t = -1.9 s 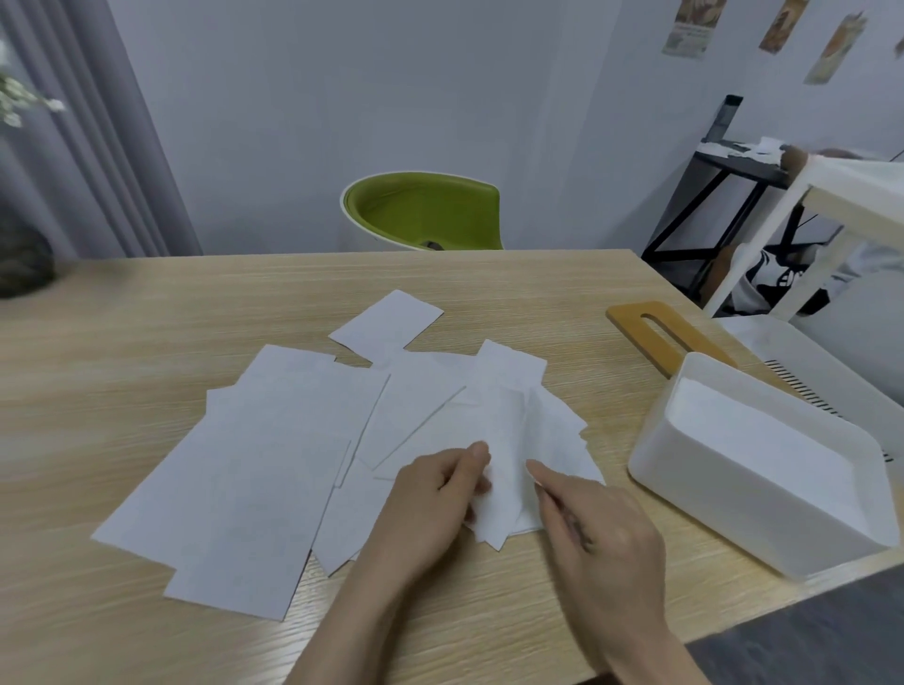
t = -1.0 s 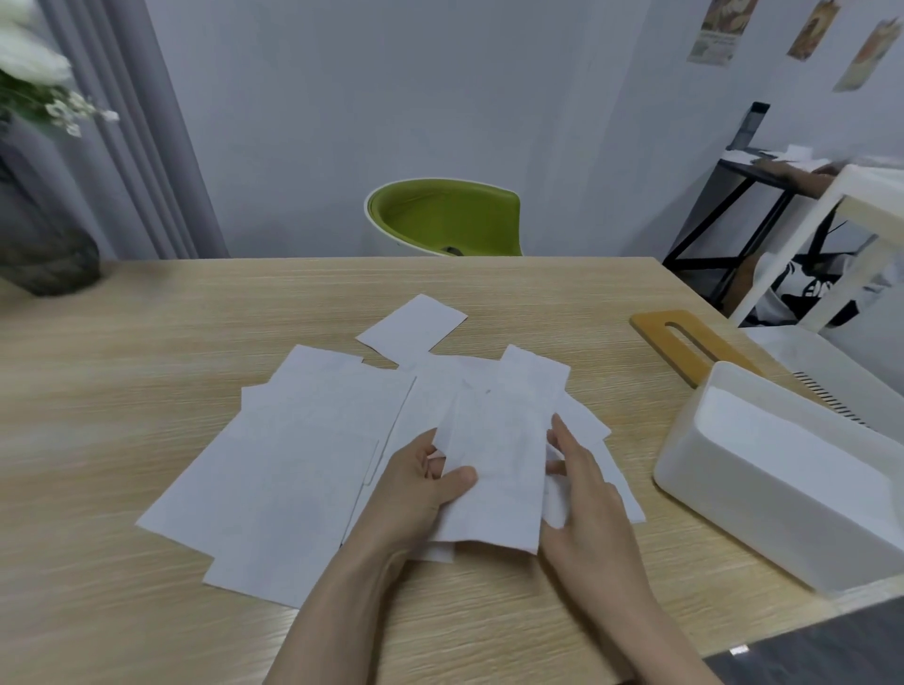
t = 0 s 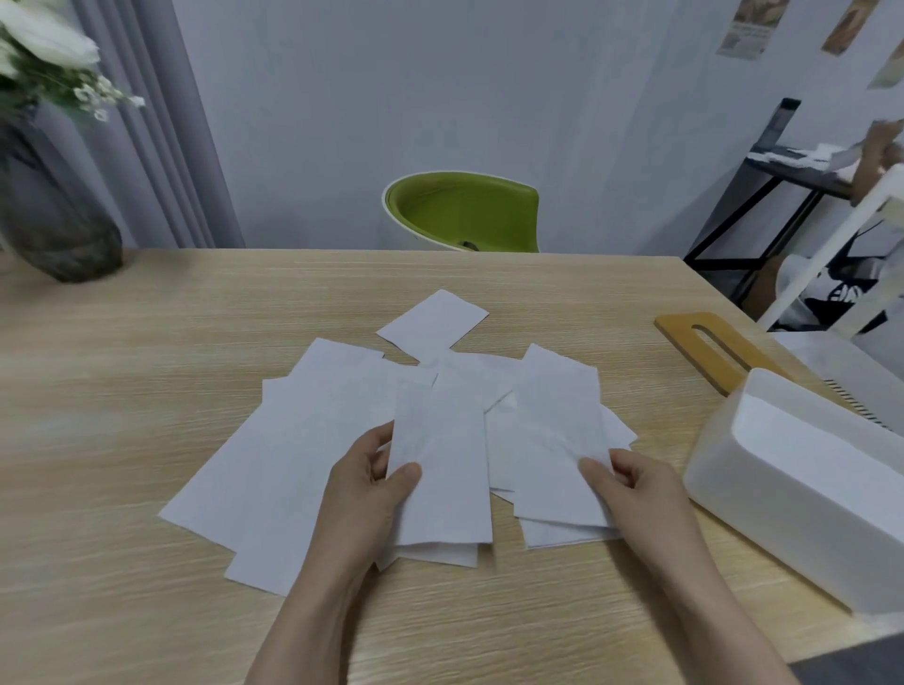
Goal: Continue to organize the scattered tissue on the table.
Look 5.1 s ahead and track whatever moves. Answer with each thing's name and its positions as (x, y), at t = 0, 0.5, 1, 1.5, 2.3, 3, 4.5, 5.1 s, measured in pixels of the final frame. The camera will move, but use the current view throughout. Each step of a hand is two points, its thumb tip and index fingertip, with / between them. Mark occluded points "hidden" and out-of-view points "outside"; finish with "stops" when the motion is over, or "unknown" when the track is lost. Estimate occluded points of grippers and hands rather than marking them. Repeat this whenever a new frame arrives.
white tissue 1: (442, 463) (449, 481) (418, 473) hidden hidden hidden hidden hidden
white tissue 2: (558, 446) (567, 465) (493, 458) (451, 473) (449, 475) (439, 465) (279, 459) (254, 465)
left hand: (414, 470)/(415, 431) (408, 456)/(429, 454) (398, 456)/(420, 437) (399, 451)/(416, 435) (408, 451)/(415, 430) (399, 439)/(406, 411) (262, 469)/(277, 444) (232, 477)/(239, 452)
right hand: (583, 462)/(614, 500) (594, 475)/(598, 493) (524, 480)/(517, 486) (483, 480)/(478, 497) (477, 486)/(475, 502) (451, 497)/(497, 427) (430, 478)/(424, 436) (357, 454)/(374, 415)

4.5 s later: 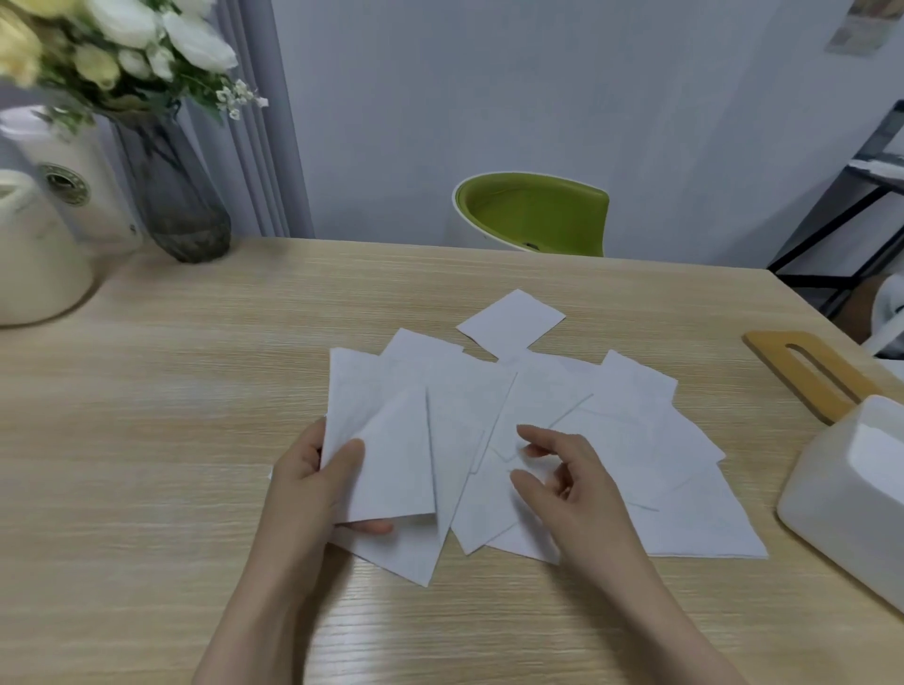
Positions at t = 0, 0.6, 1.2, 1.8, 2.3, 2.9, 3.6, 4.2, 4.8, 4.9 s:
white tissue 2: (379, 438) (353, 441) (367, 442) (519, 460) (522, 464) (514, 466) hidden hidden hidden hidden
white tissue 3: (410, 534) (410, 534) (453, 492) (606, 513) (637, 502) (622, 468) (545, 461) (577, 456) (586, 457) (585, 457)
left hand: (363, 445)/(379, 424) (335, 450)/(342, 428) (347, 453)/(357, 426) (502, 459)/(489, 418) (472, 442)/(490, 421) (477, 446)/(503, 422) (481, 449)/(507, 430) (496, 446)/(520, 428) (502, 452)/(521, 428) (507, 451)/(526, 428)
right hand: (517, 472)/(515, 430) (443, 442)/(459, 406) (517, 433)/(511, 445) (616, 446)/(614, 435) (664, 477)/(656, 480) (643, 441)/(635, 440) (578, 437)/(564, 438) (590, 445)/(578, 448) (610, 436)/(582, 415) (602, 437)/(607, 400)

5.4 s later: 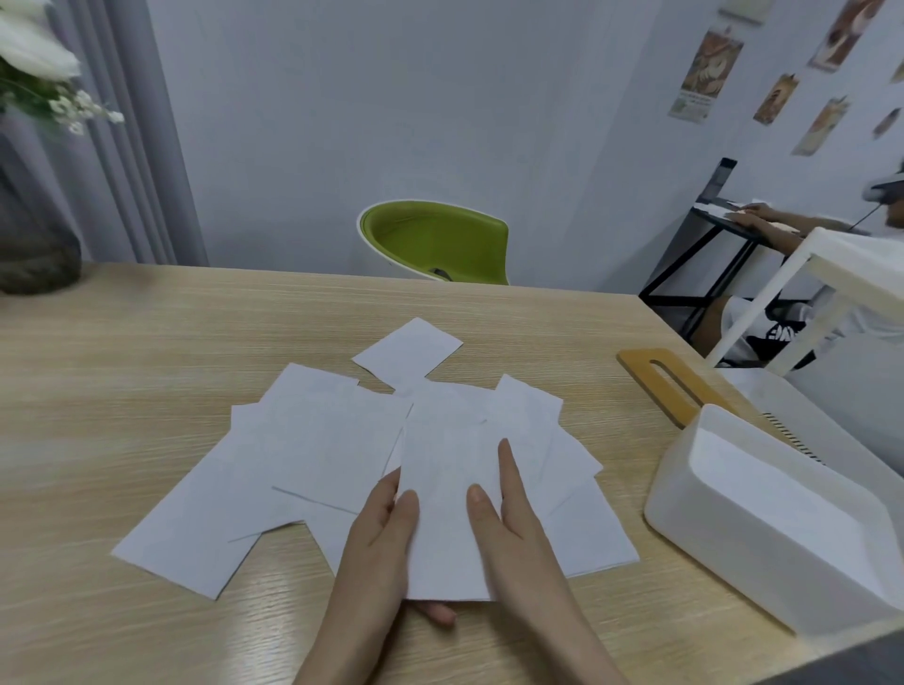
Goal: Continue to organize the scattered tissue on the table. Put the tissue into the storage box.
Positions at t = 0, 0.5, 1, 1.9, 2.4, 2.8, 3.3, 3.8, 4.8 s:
white tissue 3: (448, 506) (445, 502) (435, 501) (378, 492) (399, 493) (448, 482) (568, 493) (742, 477) (795, 499)
left hand: (414, 486)/(432, 459) (415, 491)/(433, 468) (400, 491)/(416, 473) (331, 478)/(342, 449) (345, 478)/(361, 449) (405, 480)/(404, 445) (512, 475)/(531, 437) (686, 466)/(690, 423) (743, 462)/(738, 448)
right hand: (471, 479)/(503, 429) (461, 483)/(509, 431) (466, 489)/(499, 436) (469, 479)/(478, 442) (478, 461)/(482, 435) (474, 524)/(498, 457) (608, 512)/(589, 492) (804, 510)/(795, 495) (847, 530)/(832, 516)

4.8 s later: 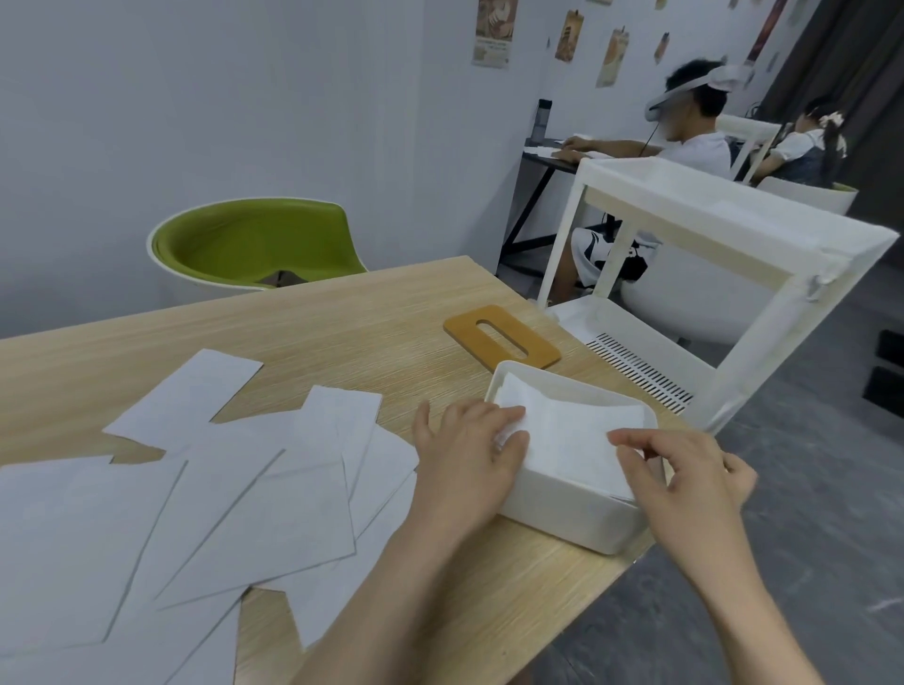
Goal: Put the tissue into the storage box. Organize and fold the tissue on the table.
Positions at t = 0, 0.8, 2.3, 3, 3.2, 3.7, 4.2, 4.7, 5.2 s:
white tissue 3: (572, 438) (569, 433) (565, 435) (566, 434) (542, 420) stops
white tissue 4: (78, 548) (78, 548) (78, 548) (78, 548) (78, 548) (78, 548) (78, 548) (78, 548) (100, 536)
left hand: (522, 418)/(526, 401) (568, 487)/(543, 474) (570, 491)/(539, 459) (533, 477)/(538, 427) (512, 484)/(519, 443) (303, 558)/(321, 511) (55, 613)/(87, 567) (44, 619)/(72, 563) (42, 618)/(77, 564)
right hand: (619, 451)/(604, 443) (589, 466)/(558, 459) (574, 471)/(545, 488) (563, 486)/(563, 456) (543, 485)/(542, 445) (391, 529)/(378, 497) (213, 587)/(214, 551) (107, 563)/(148, 496) (92, 566)/(125, 566)

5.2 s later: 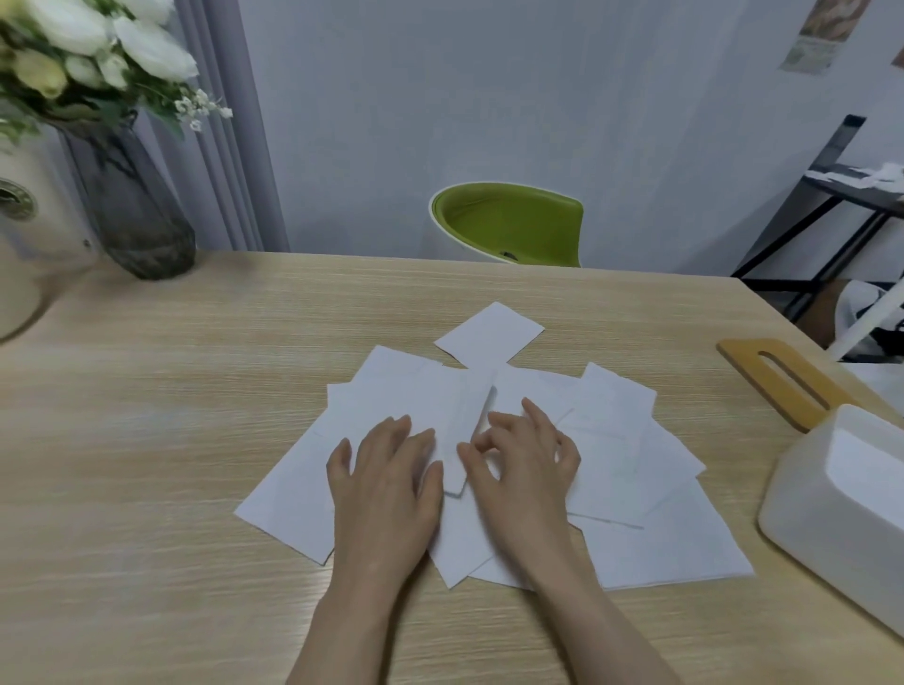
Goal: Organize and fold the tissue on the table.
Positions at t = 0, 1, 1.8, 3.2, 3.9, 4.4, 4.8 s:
white tissue 4: (441, 421) (513, 447) (589, 441) (491, 473) (396, 455) (399, 457) (439, 445)
white tissue 5: hidden hidden (495, 443) hidden (512, 471) (546, 449) (556, 459)
left hand: (434, 462)/(432, 434) (470, 471)/(464, 445) (471, 465)/(467, 445) (461, 463)/(473, 440) (368, 444)/(366, 423) (373, 446)/(375, 422) (411, 434)/(414, 412)
right hand: (459, 440)/(466, 450) (527, 483)/(536, 435) (624, 472)/(616, 471) (521, 493)/(518, 476) (481, 437)/(475, 435) (531, 393)/(525, 402) (582, 426)/(581, 422)

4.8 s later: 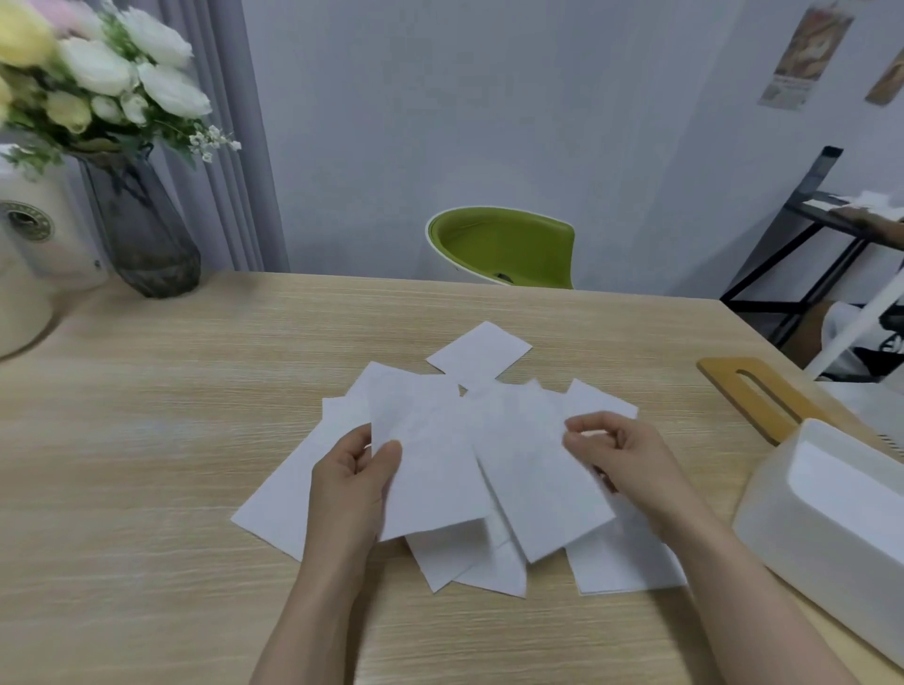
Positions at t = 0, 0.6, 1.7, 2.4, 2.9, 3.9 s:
white tissue 4: (427, 455) (449, 476) hidden hidden hidden hidden
white tissue 5: (537, 469) (539, 443) (462, 479) (445, 476) (439, 476) (458, 476)
white tissue 6: hidden hidden (518, 422) (518, 422) (502, 405) (582, 450)
left hand: (400, 444)/(404, 423) (414, 467)/(436, 450) (427, 462)/(444, 447) (406, 467)/(416, 448) (401, 468)/(413, 447) (409, 458)/(431, 447)
right hand: (562, 438)/(561, 434) (562, 447)/(558, 450) (496, 471)/(501, 449) (520, 450)/(548, 426) (516, 429)/(515, 439) (625, 448)/(610, 451)

